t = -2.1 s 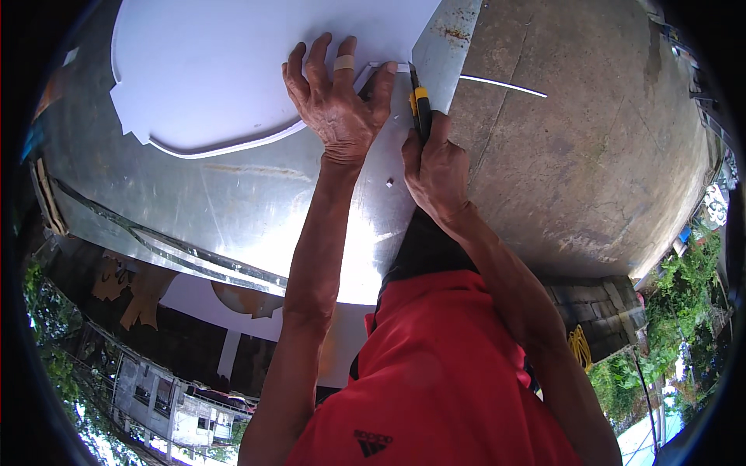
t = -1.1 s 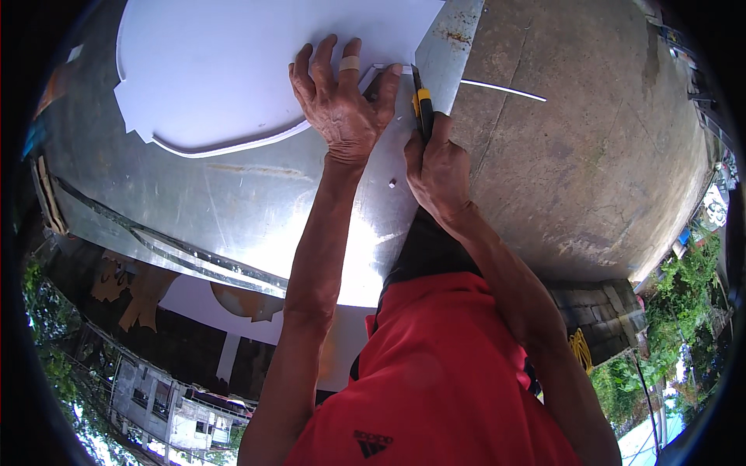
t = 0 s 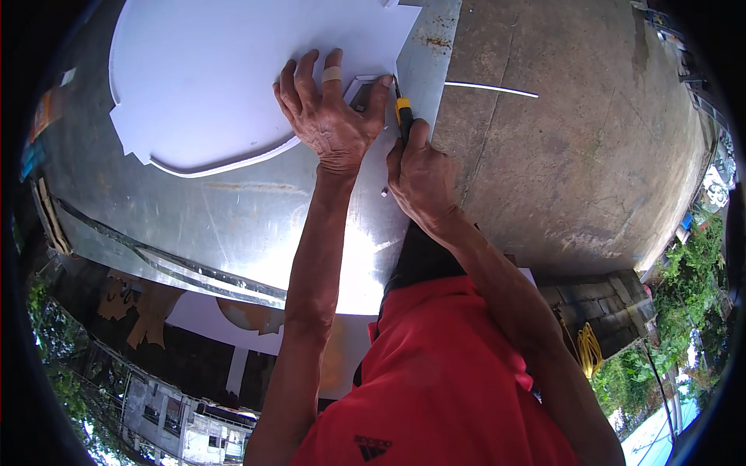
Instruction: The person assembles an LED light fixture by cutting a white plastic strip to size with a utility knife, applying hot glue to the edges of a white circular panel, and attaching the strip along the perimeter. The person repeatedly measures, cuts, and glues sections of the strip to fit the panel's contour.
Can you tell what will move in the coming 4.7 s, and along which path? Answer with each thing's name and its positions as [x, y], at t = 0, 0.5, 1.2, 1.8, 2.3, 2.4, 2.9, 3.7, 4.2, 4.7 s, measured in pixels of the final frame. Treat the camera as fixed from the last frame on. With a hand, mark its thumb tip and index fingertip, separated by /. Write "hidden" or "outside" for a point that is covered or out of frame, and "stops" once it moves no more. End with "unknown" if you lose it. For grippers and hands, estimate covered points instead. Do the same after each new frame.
yellow and black utility knife: [403, 115] [404, 121] [443, 143] [326, 199] [338, 193] stops
long white plastic strip: [460, 84] [460, 84] [460, 84] [460, 84] [460, 84] [460, 84] [460, 84] [460, 84] [446, 78] [461, 76]
left hand: [388, 77]/[341, 54] [388, 77]/[339, 54] [338, 77]/[330, 58] [286, 205]/[281, 201] [366, 205]/[352, 200] [374, 193]/[350, 190] [407, 126]/[386, 110] [378, 163]/[334, 151] [349, 221]/[283, 233] [354, 168]/[316, 160]
right hand: [397, 143]/[413, 138] [399, 153]/[408, 151] [436, 155]/[443, 141] [347, 193]/[323, 186] [422, 145]/[417, 139] [450, 119]/[444, 113] [550, 130]/[548, 130] [494, 98]/[493, 92] [488, 91]/[486, 87] [493, 96]/[492, 92]

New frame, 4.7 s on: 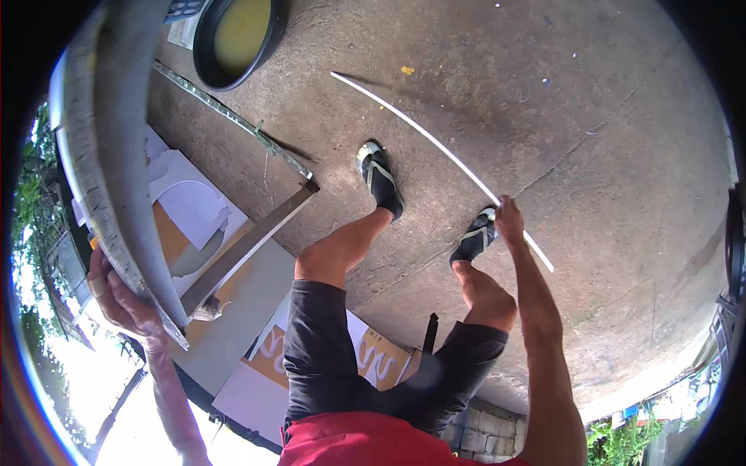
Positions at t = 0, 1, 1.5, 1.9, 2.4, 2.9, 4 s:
long white plastic strip: [456, 160] [64, 321] hidden hidden hidden hidden hidden
right hand: [496, 204]/[500, 198] [612, 379]/[611, 372] unknown

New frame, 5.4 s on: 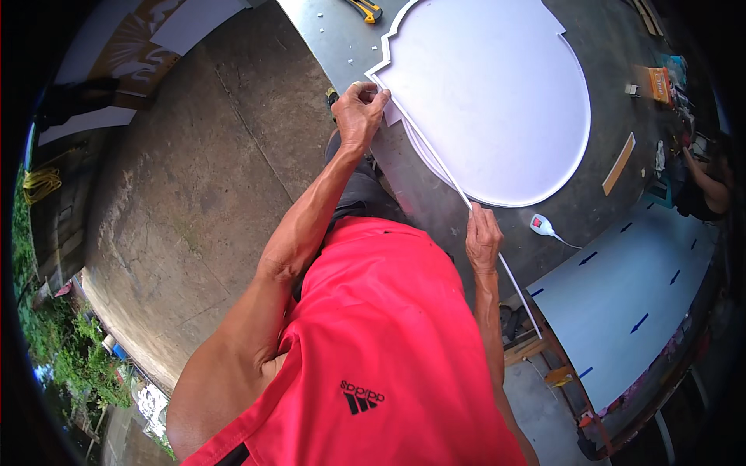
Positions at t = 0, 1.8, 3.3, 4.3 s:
long white plastic strip: [462, 195] [465, 181] stops
left hand: [386, 92]/[372, 88] [390, 89]/[376, 86] [359, 64]/[367, 58] [381, 76]/[388, 80]
right hand: [473, 213]/[474, 202] [481, 205]/[481, 191] [402, 117]/[400, 103] [408, 116]/[407, 103]

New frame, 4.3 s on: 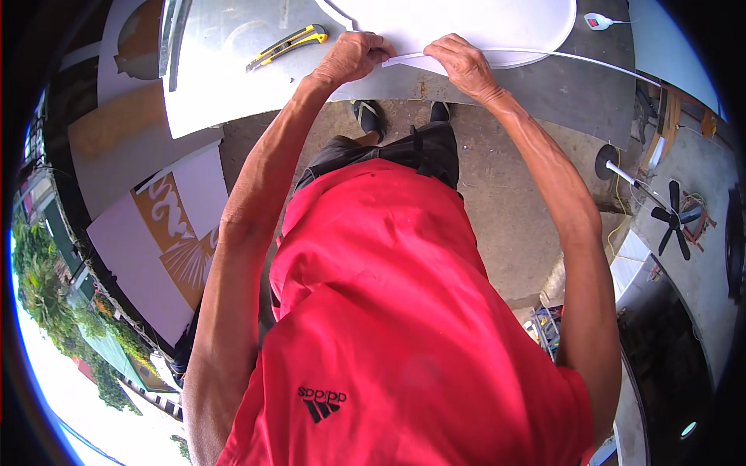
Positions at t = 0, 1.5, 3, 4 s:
yellow and black utility knife: [287, 45] [287, 45] [450, 55] [413, 94]
right hand: [439, 55]/[427, 49] [436, 57]/[428, 49] [436, 54]/[449, 52] [408, 106]/[421, 98]

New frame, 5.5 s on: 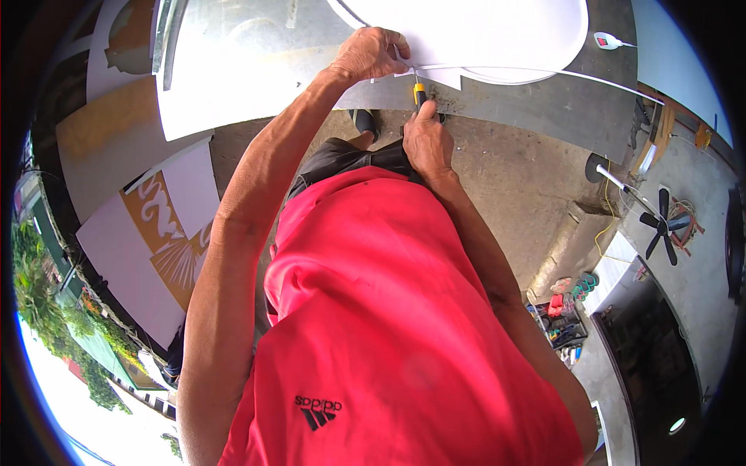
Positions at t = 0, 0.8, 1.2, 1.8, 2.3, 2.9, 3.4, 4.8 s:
yellow and black utility knife: [421, 99] [421, 93] [417, 90] [419, 95] [420, 91] [496, 108] [550, 123] [559, 115]
left hand: [403, 69]/[405, 56] [401, 65]/[410, 16] [399, 66]/[404, 15] [401, 67]/[402, 15] [402, 68]/[401, 17] [402, 66]/[400, 18] [398, 67]/[392, 20] [400, 59]/[385, 17]
right hand: [409, 116]/[425, 112] [410, 118]/[427, 111] [410, 118]/[425, 110] [411, 118]/[427, 110] [412, 117]/[427, 110] [486, 117]/[502, 115] [547, 114]/[557, 121] [414, 67]/[409, 59]

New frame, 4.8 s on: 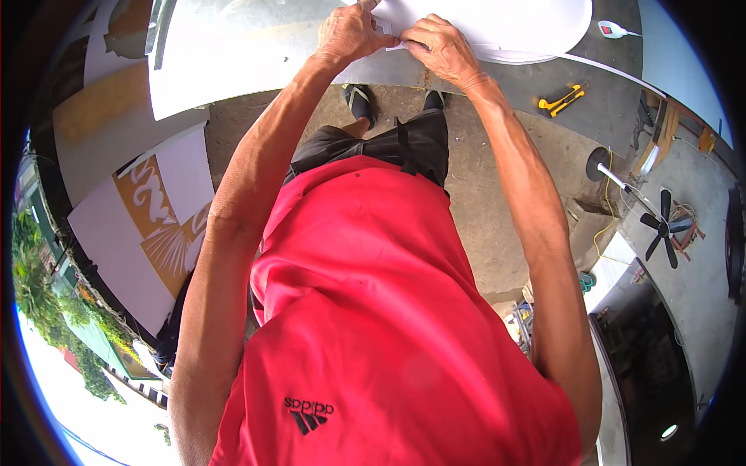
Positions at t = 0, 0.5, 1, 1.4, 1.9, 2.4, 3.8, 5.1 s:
long white plastic strip: [544, 51] [545, 50] [542, 50] [545, 52] [548, 51] [550, 51] [547, 56] [506, 60]
left hand: [394, 36]/outside [349, 72]/[349, 56] [372, 87]/[380, 47] [377, 87]/[389, 47] [382, 95]/[396, 52] [390, 89]/[391, 47] [398, 89]/[394, 49] [396, 88]/[391, 49]

